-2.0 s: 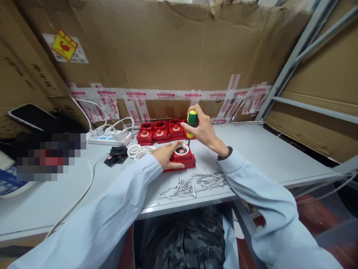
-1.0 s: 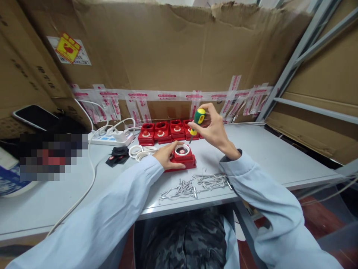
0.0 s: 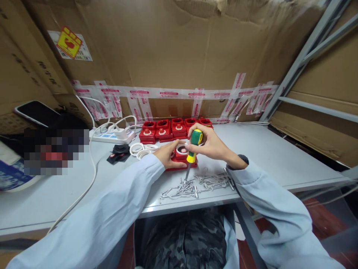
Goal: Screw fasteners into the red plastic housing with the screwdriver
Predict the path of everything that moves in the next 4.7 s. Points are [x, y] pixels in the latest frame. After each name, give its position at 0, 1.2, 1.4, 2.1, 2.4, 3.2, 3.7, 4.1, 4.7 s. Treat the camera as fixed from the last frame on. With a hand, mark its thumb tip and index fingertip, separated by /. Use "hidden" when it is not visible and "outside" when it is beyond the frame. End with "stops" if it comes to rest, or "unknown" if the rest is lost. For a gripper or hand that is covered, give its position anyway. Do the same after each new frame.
green and yellow screwdriver: [193, 149] [201, 140] [205, 137] [209, 131] [209, 131] [206, 133] [205, 134] [197, 135] [199, 137]
small silver screw: hidden [187, 173] [189, 169] [191, 161] [191, 160] [193, 160] [193, 160] hidden hidden
right hand: [188, 148]/[191, 138] [195, 138]/[201, 126] [199, 132]/[206, 121] [203, 126]/[210, 117] [204, 126]/[211, 117] [201, 130]/[207, 121] [197, 127]/[202, 120] [198, 130]/[190, 116] [191, 132]/[192, 120]

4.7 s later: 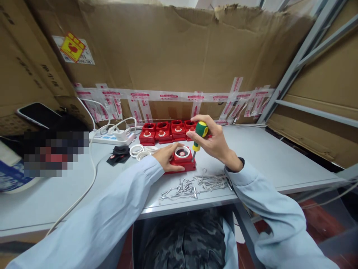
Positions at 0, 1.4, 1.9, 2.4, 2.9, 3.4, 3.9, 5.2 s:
right hand: [190, 134]/[191, 122] [197, 144]/[191, 121] stops

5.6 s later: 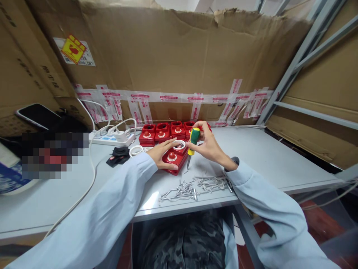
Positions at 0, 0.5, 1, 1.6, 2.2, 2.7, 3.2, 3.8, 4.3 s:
green and yellow screwdriver: [193, 144] [194, 144] [198, 137] [199, 136] [197, 139] [193, 142] [189, 141] [186, 141] [187, 139]
left hand: [176, 168]/[181, 143] [178, 169]/[180, 143] [179, 170]/[181, 139] [183, 173]/[182, 141] [183, 173]/[182, 141] [182, 173]/[182, 141] [182, 172]/[183, 140] [189, 155]/[183, 146] [188, 150]/[182, 149]
right hand: [186, 145]/[194, 130] [188, 144]/[196, 128] [193, 136]/[205, 120] [194, 134]/[207, 117] [191, 139]/[202, 121] [186, 146]/[189, 126] [189, 142]/[185, 122] [178, 143]/[180, 125] [180, 144]/[186, 123]

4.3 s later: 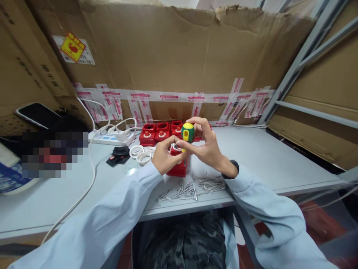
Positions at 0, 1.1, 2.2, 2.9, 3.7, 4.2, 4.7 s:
green and yellow screwdriver: [187, 139] [187, 139] [186, 139] [191, 139] [191, 142] [190, 139] [185, 153]
left hand: [188, 150]/[182, 149] [190, 153]/[188, 152] [189, 154]/[183, 151] [183, 170]/[185, 143] [184, 171]/[185, 141] [184, 170]/[185, 141] [179, 170]/[182, 142]
right hand: [180, 145]/[186, 123] [185, 147]/[182, 123] [181, 149]/[185, 125] [181, 142]/[186, 123] [189, 150]/[184, 126] [185, 147]/[188, 124] [180, 159]/[181, 137]

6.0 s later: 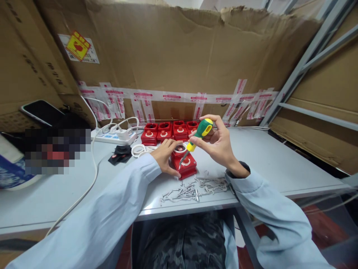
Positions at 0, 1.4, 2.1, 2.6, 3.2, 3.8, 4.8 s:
green and yellow screwdriver: [195, 140] [193, 143] [185, 142] [180, 141] [185, 140] stops
left hand: [180, 177]/[184, 142] [181, 171]/[179, 167] [187, 160]/[182, 153] [183, 153]/[183, 150] [186, 153]/[179, 150] [183, 154]/[181, 152] [184, 155]/[180, 153]
right hand: [192, 141]/[201, 121] [188, 147]/[196, 125] [184, 139]/[179, 119] [176, 141]/[174, 125] [175, 146]/[181, 128] [175, 149]/[177, 127] [177, 151]/[178, 138]

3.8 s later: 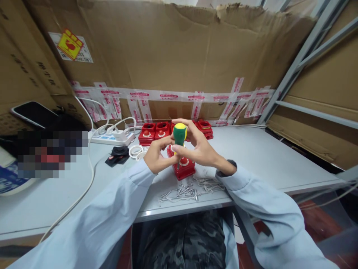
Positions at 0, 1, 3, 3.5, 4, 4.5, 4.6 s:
green and yellow screwdriver: [179, 140] [181, 140] [180, 142] [215, 132] [203, 173] [230, 151] [221, 151]
red plastic housing with white ring: [182, 162] [182, 162] [183, 162] [177, 153] [179, 157] stops
thin metal pin: hidden hidden hidden hidden hidden [212, 143] [203, 146]
left hand: [182, 154]/[179, 152] [182, 155]/[178, 152] [189, 169]/[187, 146] [185, 159]/[180, 145] [171, 165]/[180, 145] [188, 160]/[192, 145] [196, 166]/[201, 151]
right hand: [173, 149]/[174, 127] [175, 151]/[176, 138] [178, 153]/[177, 138] [209, 140]/[209, 131] [203, 179]/[207, 178] [220, 156]/[216, 151] [211, 156]/[208, 149]

